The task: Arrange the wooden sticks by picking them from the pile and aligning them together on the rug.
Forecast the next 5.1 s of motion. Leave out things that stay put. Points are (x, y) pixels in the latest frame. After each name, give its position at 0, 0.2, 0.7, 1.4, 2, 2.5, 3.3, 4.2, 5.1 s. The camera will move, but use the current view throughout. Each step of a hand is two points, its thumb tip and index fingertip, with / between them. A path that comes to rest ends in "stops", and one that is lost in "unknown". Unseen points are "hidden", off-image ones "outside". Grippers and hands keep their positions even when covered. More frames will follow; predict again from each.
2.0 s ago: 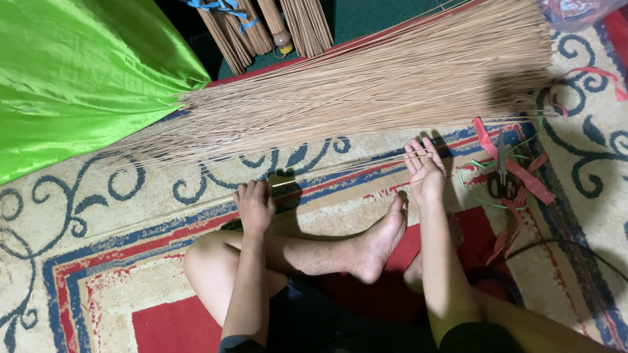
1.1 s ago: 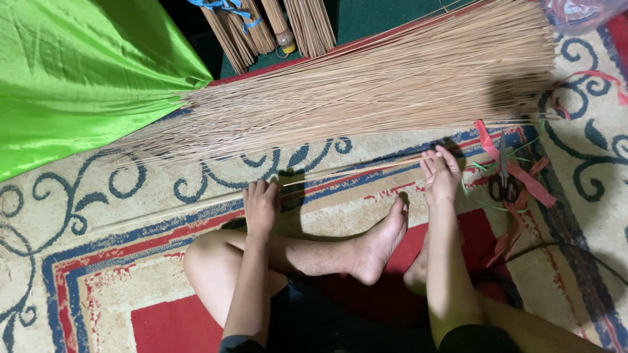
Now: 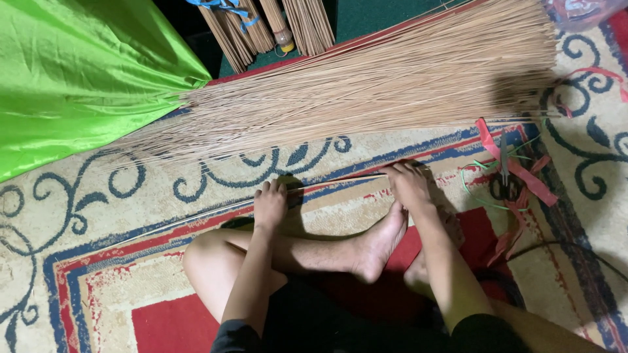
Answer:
few thin wooden sticks: hidden hidden hidden hidden (308, 169) (307, 191) (303, 197) (307, 197) (299, 189)
left hand: (284, 194)/(281, 190) (283, 194)/(282, 189) (294, 192)/(285, 188) (301, 176)/(294, 153) (282, 185)/(272, 169) (285, 202)/(276, 204) (285, 202)/(278, 209) (289, 207)/(283, 212) (265, 204)/(262, 208)
right hand: (386, 179)/(380, 173) (383, 180)/(382, 178) (380, 176)/(381, 162) (371, 146)/(371, 138) (375, 163)/(372, 160) (341, 187)/(342, 182) (357, 199)/(350, 194) (342, 196)/(338, 193) (358, 185)/(358, 183)

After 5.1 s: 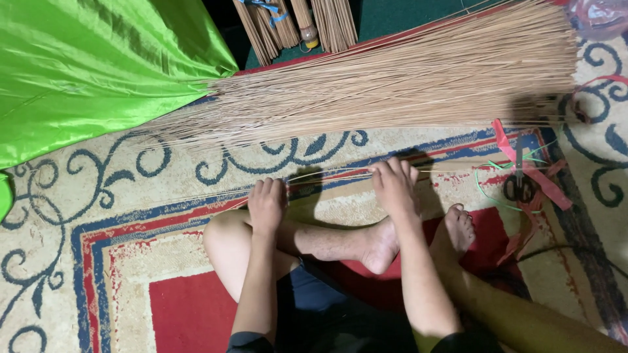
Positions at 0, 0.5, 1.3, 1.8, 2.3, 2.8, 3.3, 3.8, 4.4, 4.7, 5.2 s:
left hand: (282, 187)/(280, 191) (284, 186)/(281, 193) (290, 185)/(282, 185) (303, 185)/(295, 190) (309, 187)/(303, 192) (302, 185)/(294, 192) (292, 181)/(290, 183) (296, 181)/(291, 181) (306, 187)/(301, 181) (305, 188)/(301, 181) (299, 182)/(293, 184)
right hand: (373, 173)/(373, 171) (360, 176)/(360, 173) (369, 173)/(368, 170) (353, 176)/(351, 173) (354, 180)/(352, 176) (360, 182)/(360, 179) (363, 174)/(363, 172) (377, 175)/(374, 170) (379, 179)/(380, 171) (381, 183)/(384, 175) (378, 175)/(384, 171)

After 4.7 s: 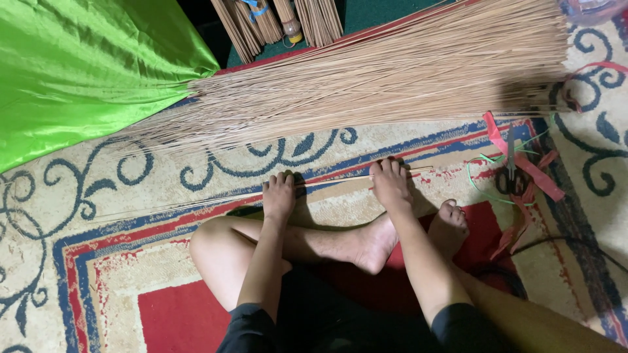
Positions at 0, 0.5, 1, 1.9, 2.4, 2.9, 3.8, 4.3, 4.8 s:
left hand: (295, 189)/(289, 183) (288, 184)/(281, 186) (300, 185)/(287, 187) (290, 178)/(283, 184) (294, 179)/(285, 186) (293, 181)/(284, 185) (290, 188)/(290, 184) (296, 177)/(285, 169) (292, 142)/(287, 135)
right hand: (372, 181)/(375, 173) (368, 174)/(374, 170) (432, 153)/(423, 163) (439, 144)/(432, 130) (438, 148)/(430, 138) (364, 173)/(365, 171) (380, 175)/(383, 173) (379, 163)/(380, 157) (365, 146)/(364, 124)

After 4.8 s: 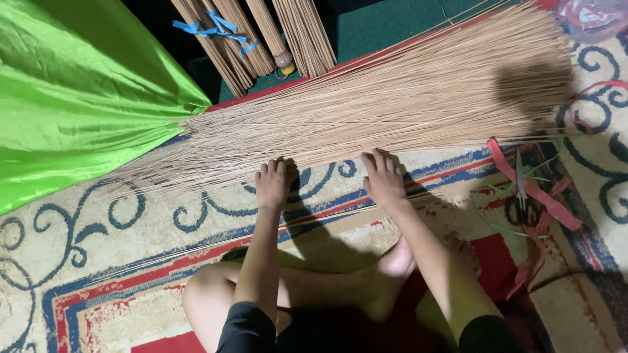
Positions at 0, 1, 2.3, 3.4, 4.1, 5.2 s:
few thin wooden sticks: hidden (305, 210) (308, 243) (296, 238) (301, 240) (299, 228)
left hand: (288, 177)/(282, 172) (247, 235)/(245, 232) (284, 249)/(280, 252) (258, 249)/(251, 258) (280, 248)/(275, 254) (269, 237)/(263, 242)
right hand: (365, 182)/(362, 159) (369, 192)/(373, 171) (337, 247)/(344, 243) (350, 234)/(348, 232) (340, 238)/(339, 236) (358, 224)/(356, 221)

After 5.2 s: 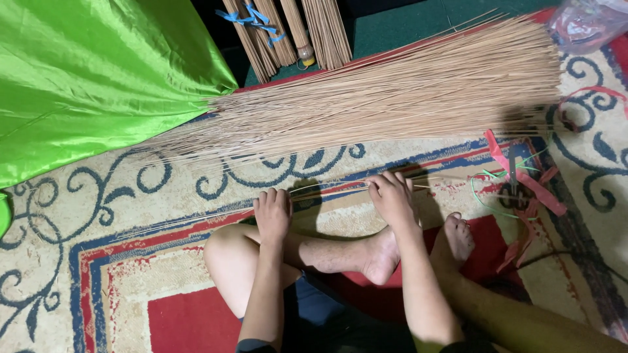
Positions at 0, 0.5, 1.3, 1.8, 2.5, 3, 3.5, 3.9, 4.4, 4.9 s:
few thin wooden sticks: (316, 188) (318, 191) (320, 194) (318, 191) (320, 202) (319, 196) stops
left hand: (289, 196)/(283, 200) (292, 196)/(284, 203) (291, 201)/(286, 202) (283, 199)/(279, 202) (304, 203)/(296, 208) (303, 201)/(298, 205) (290, 199)/(285, 202) (294, 199)/(289, 203) (294, 200)/(287, 207) (287, 202)/(281, 208)
right hand: (369, 186)/(367, 183) (371, 190)/(370, 186) (351, 193)/(348, 190) (360, 191)/(358, 188) (341, 203)/(339, 205) (351, 196)/(353, 195) (365, 191)/(367, 188) (367, 193)/(368, 189) (366, 194)/(369, 194) (378, 191)/(378, 187)

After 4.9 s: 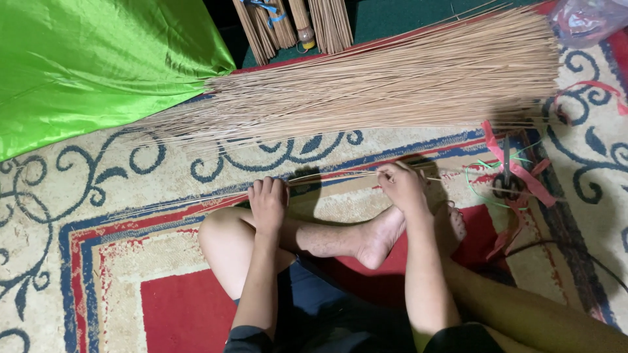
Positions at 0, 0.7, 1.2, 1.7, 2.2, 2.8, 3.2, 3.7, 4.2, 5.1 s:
few thin wooden sticks: (316, 176) (310, 174) (302, 188) (309, 184) (306, 205) (306, 203) (309, 192) (308, 189) (312, 183) (315, 189)
left hand: (285, 185)/(279, 190) (267, 184)/(264, 189) (283, 191)/(278, 197) (297, 193)/(287, 196) (298, 207)/(280, 212) (287, 210)/(272, 215) (285, 202)/(272, 210) (280, 202)/(271, 210) (280, 194)/(272, 201) (293, 198)/(283, 204)
right hand: (376, 176)/(376, 173) (362, 177)/(361, 173) (321, 194)/(317, 188) (333, 184)/(334, 182) (382, 207)/(378, 212) (347, 198)/(349, 194) (369, 186)/(370, 183) (366, 184)/(367, 179) (384, 178)/(381, 170) (363, 186)/(358, 181)

